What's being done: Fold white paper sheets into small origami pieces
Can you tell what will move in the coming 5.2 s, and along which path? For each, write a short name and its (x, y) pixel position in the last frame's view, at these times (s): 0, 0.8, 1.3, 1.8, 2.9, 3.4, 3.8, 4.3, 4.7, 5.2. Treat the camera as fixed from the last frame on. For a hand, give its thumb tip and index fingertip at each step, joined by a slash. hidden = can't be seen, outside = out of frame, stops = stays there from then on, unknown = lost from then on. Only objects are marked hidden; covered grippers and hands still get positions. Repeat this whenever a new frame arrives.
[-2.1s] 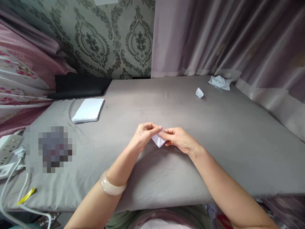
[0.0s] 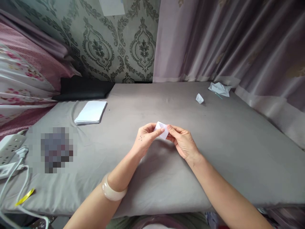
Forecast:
small folded white origami paper: (162, 130) (160, 135) (163, 133) (165, 135) (167, 129) (169, 131) (162, 122) (164, 123) (165, 124) (164, 128)
left hand: (165, 129)/(164, 127) (161, 128)/(161, 132) (163, 131)/(162, 133) (165, 134)/(162, 137) (172, 137)/(169, 140) (172, 137)/(172, 141) (166, 128)/(165, 132) (168, 129)/(169, 133) (169, 130)/(170, 136) (163, 127)/(161, 131)
right hand: (169, 126)/(165, 126) (165, 129)/(163, 133) (165, 130)/(164, 131) (164, 130)/(162, 132) (167, 121)/(167, 128) (169, 121)/(168, 128) (165, 126)/(166, 133) (169, 123)/(169, 132) (169, 124)/(169, 132) (167, 127)/(166, 132)

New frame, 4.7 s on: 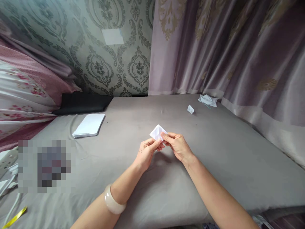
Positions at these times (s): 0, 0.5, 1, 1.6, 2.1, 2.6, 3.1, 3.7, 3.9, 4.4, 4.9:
small folded white origami paper: (158, 134) (158, 137) (161, 137) (160, 137) (160, 136) (158, 137) (158, 136) (158, 139) stops
left hand: (162, 139)/(163, 145) (156, 137)/(155, 140) (160, 140)/(158, 143) (158, 136)/(160, 138) (157, 137)/(160, 139) (157, 136)/(158, 138) (153, 137)/(156, 138) (148, 141)/(157, 139) (149, 141)/(158, 136) (151, 141)/(157, 137) (154, 141)/(156, 142)
right hand: (162, 133)/(162, 141) (160, 136)/(159, 141) (162, 134)/(161, 136) (161, 133)/(160, 132) (161, 136)/(158, 136) (161, 138)/(159, 139) (164, 137)/(156, 137) (164, 144)/(157, 138) (162, 140)/(157, 135) (164, 143)/(158, 140) (163, 142)/(161, 144)

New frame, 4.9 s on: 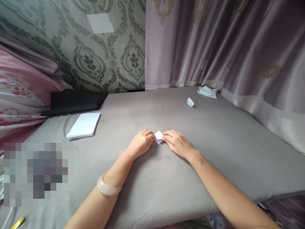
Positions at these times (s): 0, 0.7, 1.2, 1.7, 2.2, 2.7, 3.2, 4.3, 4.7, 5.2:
small folded white origami paper: (159, 137) (159, 136) (158, 137) (158, 137) (158, 136) (159, 137) (159, 136) (157, 137) (160, 130) (160, 127)
left hand: (154, 138)/(156, 139) (152, 134)/(153, 137) (153, 134)/(153, 137) (154, 134)/(152, 137) (154, 134)/(151, 137) (154, 134)/(160, 135) (153, 134)/(156, 132) (154, 135)/(153, 135) (157, 127)/(154, 126) (158, 129)/(159, 129)
right hand: (164, 139)/(162, 140) (164, 135)/(163, 139) (164, 135)/(165, 139) (164, 135)/(165, 139) (164, 135)/(165, 140) (165, 134)/(169, 138) (168, 140)/(159, 140) (159, 134)/(155, 129) (162, 127)/(162, 129) (159, 129)/(159, 129)

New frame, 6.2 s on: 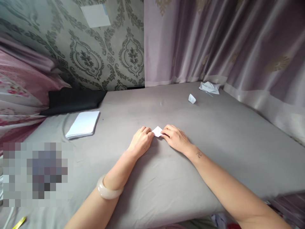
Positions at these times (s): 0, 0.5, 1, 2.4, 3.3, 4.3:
left hand: (153, 135)/(155, 136) (153, 131)/(153, 133) (154, 131)/(154, 134) (153, 131)/(153, 135) (153, 132)/(152, 135) (153, 132)/(160, 133)
right hand: (162, 135)/(161, 135) (162, 130)/(162, 134) (163, 133)/(158, 131) (163, 130)/(165, 135) (163, 130)/(165, 135) (167, 128)/(163, 129)

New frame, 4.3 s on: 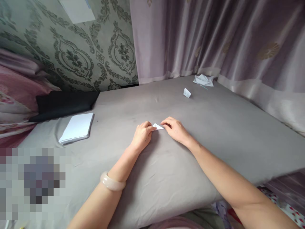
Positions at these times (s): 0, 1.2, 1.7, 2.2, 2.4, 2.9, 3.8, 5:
small folded white origami paper: (157, 127) (153, 128) (154, 126) (155, 126) (156, 128) (157, 124) (157, 121) (160, 135)
left hand: (151, 129)/(157, 129) (149, 128)/(149, 129) (152, 128)/(149, 129) (152, 129)/(150, 129) (152, 129)/(151, 125) (158, 126)/(156, 129) (158, 126)/(158, 126) (160, 135)/(159, 138)
right hand: (164, 124)/(160, 126) (153, 134)/(154, 126) (154, 135)/(153, 127) (160, 127)/(159, 126) (160, 129)/(159, 129) (165, 118)/(161, 115) (159, 123)/(161, 123) (162, 133)/(161, 135)

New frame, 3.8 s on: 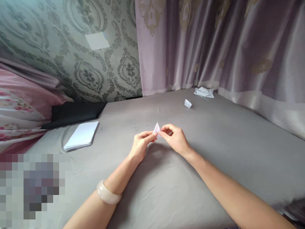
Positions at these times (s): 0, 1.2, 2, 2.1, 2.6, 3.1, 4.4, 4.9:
small folded white origami paper: (157, 129) (160, 142) (156, 130) (156, 130) (156, 132) (160, 134) (161, 140) (158, 138)
left hand: (158, 134)/(158, 134) (159, 143)/(159, 146) (157, 134)/(155, 127) (157, 133)/(155, 128) (156, 133)/(155, 134) (159, 132)/(158, 134) (164, 140)/(162, 149) (160, 135)/(155, 144)
right hand: (159, 132)/(161, 132) (161, 141)/(161, 143) (158, 133)/(158, 129) (158, 133)/(157, 131) (157, 135)/(156, 133) (159, 130)/(160, 134) (159, 134)/(161, 140) (158, 136)/(157, 138)

